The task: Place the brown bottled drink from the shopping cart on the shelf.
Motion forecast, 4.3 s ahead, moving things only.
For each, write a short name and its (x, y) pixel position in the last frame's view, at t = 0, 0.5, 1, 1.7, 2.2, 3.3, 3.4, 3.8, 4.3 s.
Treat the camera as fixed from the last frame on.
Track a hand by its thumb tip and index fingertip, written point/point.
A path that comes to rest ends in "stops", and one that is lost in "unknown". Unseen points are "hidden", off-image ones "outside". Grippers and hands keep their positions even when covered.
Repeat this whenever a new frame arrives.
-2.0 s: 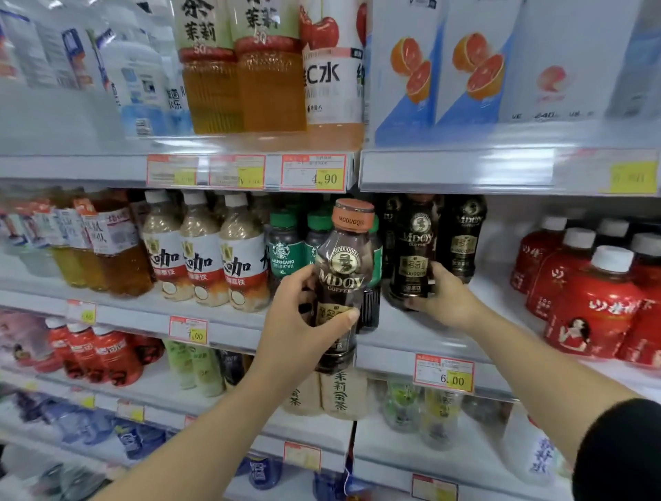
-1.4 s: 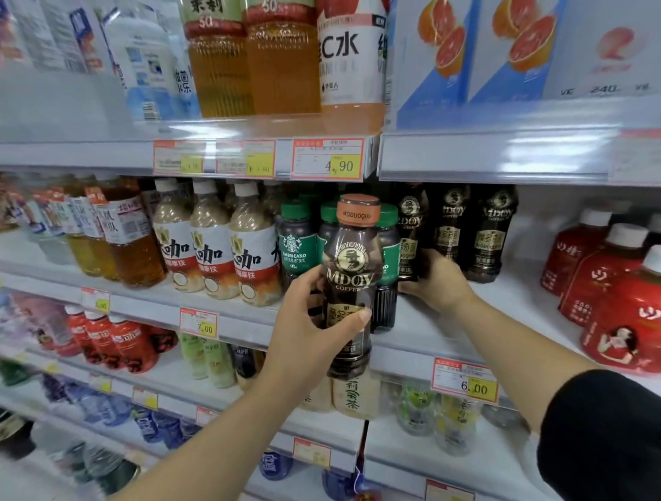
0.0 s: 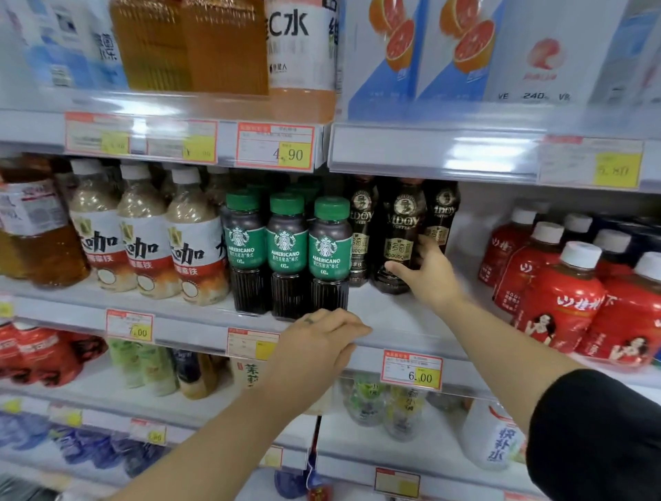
left hand: (354, 345)/(368, 334) (351, 346)/(366, 335) outside outside outside outside outside outside outside
right hand: (386, 264)/(409, 236) (400, 281)/(420, 244) outside outside outside outside outside outside outside

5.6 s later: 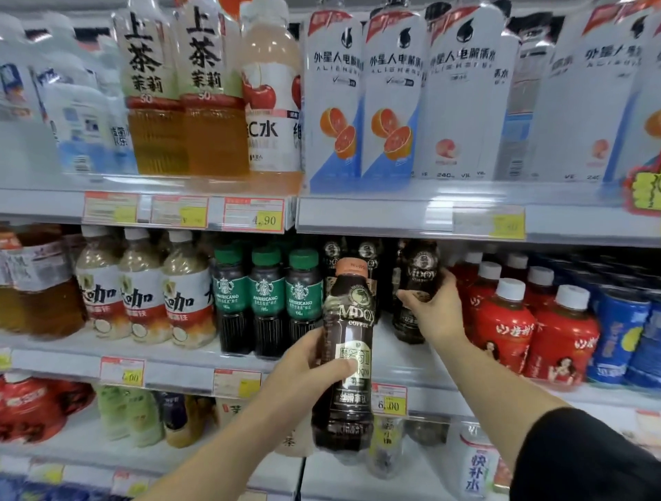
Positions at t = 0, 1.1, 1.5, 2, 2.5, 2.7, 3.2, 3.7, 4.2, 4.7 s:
brown MDOY coffee bottle: (346, 353) (388, 341) (385, 315) (347, 292) (333, 290) (332, 290) (328, 277) stops
brown MDOY coffee bottle: (416, 291) (404, 281) stops
green-capped Starbucks Americano bottle: (304, 300) (304, 300) (304, 300) (304, 300) (304, 300) (304, 300) (300, 308) (298, 304) (173, 362) (149, 337)
left hand: (359, 360)/(357, 335) (405, 355)/(401, 320) (337, 348)/(341, 320) (291, 397)/(305, 362) (287, 388)/(300, 356) (289, 396)/(300, 351) (279, 326)/(246, 269) (274, 323)/(249, 276) (203, 376)/(196, 340) (170, 354)/(172, 317)
right hand: (398, 291)/(430, 266) (381, 383)/(378, 336) (379, 351)/(387, 293) (332, 319)/(349, 285) (328, 321)/(341, 280) (322, 321)/(338, 282) (287, 329)/(312, 294) (286, 330)/(306, 292) (218, 378)/(232, 324) (264, 324)/(290, 297)

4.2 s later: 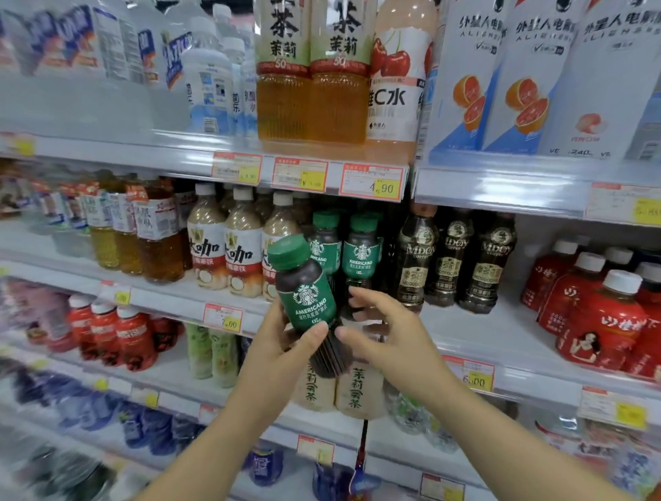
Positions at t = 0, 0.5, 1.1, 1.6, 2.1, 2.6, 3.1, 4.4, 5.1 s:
brown MDOY coffee bottle: hidden hidden hidden hidden hidden outside outside outside (487, 329)
brown MDOY coffee bottle: hidden hidden hidden hidden hidden outside outside outside (589, 332)
green-capped Starbucks Americano bottle: (309, 307) (281, 286) (302, 274) (354, 264) (358, 269) hidden hidden hidden (358, 270)
left hand: (331, 323)/(323, 292) (292, 302)/(293, 270) (309, 294)/(309, 256) (361, 285)/(358, 237) (297, 326)/(304, 316) outside outside outside (502, 364)/(487, 296)
right hand: (336, 328)/(344, 283) (353, 290)/(377, 268) (360, 276)/(374, 260) (341, 292)/(360, 237) (343, 295)/(369, 253) outside outside outside (556, 340)/(601, 287)

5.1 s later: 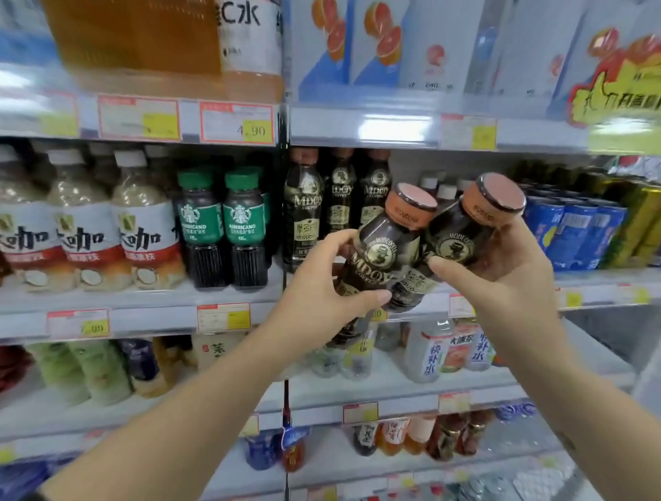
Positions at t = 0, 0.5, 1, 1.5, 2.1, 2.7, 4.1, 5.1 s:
brown MDOY coffee bottle: (374, 263) (373, 210) (354, 210) (351, 217) (344, 217) stops
brown MDOY coffee bottle: (449, 246) (420, 217) (387, 222) (385, 216) (385, 216) (383, 222) hidden hidden
left hand: (390, 291)/(371, 234) (385, 231)/(362, 187) (370, 224)/(326, 192) (323, 235)/(280, 200) (302, 239)/(281, 207) (328, 239)/(279, 200) outside outside
right hand: (427, 259)/(454, 206) (409, 229)/(424, 188) (381, 202)/(393, 165) (342, 246)/(374, 201) (335, 244)/(362, 206) (368, 242)/(396, 215) outside outside

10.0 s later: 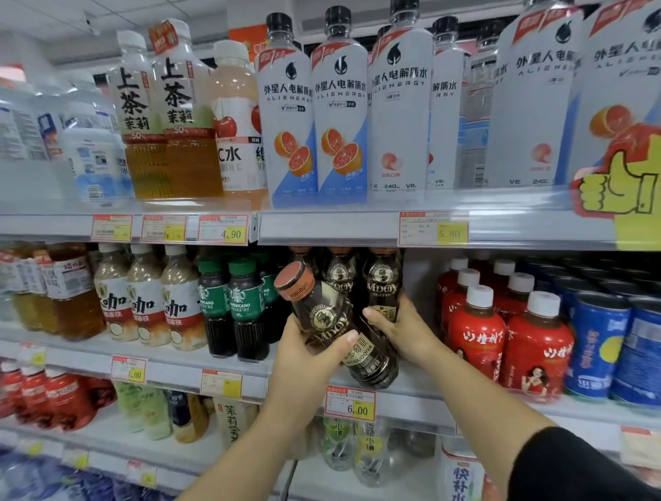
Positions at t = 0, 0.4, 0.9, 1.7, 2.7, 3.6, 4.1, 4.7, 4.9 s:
brown MDOY coffee bottle: (342, 284) (342, 284) (342, 284) (340, 297) stops
brown MDOY coffee bottle: (337, 325) (408, 317) (425, 313) (424, 311) (422, 310) stops
left hand: (357, 334)/(335, 306) (432, 339)/(415, 292) (433, 322)/(412, 274) (360, 336)/(364, 278) (376, 328)/(374, 268) (335, 373)/(339, 315) (309, 359)/(314, 332) (215, 320)/(208, 279) (209, 317)/(192, 275)
right hand: (359, 309)/(380, 286) (425, 338)/(419, 289) (419, 311)/(435, 265) (408, 290)/(441, 260) (418, 286)/(431, 246) (412, 287)/(445, 255) (379, 309)/(401, 278) (234, 323)/(243, 290) (235, 322)/(252, 288)

